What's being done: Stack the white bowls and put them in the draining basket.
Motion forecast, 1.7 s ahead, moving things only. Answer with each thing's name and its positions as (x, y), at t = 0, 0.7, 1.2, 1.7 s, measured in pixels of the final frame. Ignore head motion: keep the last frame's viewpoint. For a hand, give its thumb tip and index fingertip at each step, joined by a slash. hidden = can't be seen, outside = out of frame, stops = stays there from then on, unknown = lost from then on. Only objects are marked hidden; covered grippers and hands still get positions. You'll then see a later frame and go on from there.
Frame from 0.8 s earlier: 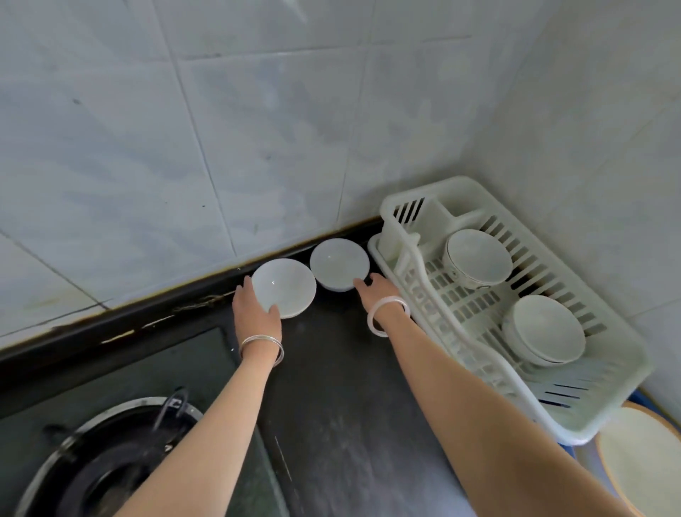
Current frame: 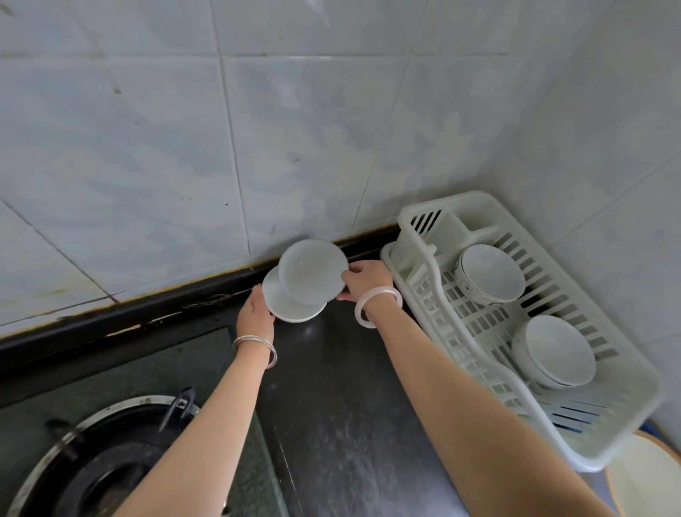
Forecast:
white bowl: (293, 296) (298, 293) (407, 269) (503, 309)
white bowl: (313, 271) (298, 287) (407, 261) (505, 302)
left hand: (260, 286)/(275, 281) (268, 296)/(268, 282) (372, 261)/(376, 247) (471, 290)/(479, 289)
right hand: (346, 276)/(336, 277) (325, 292)/(324, 279) (440, 276)/(439, 260) (538, 326)/(536, 317)

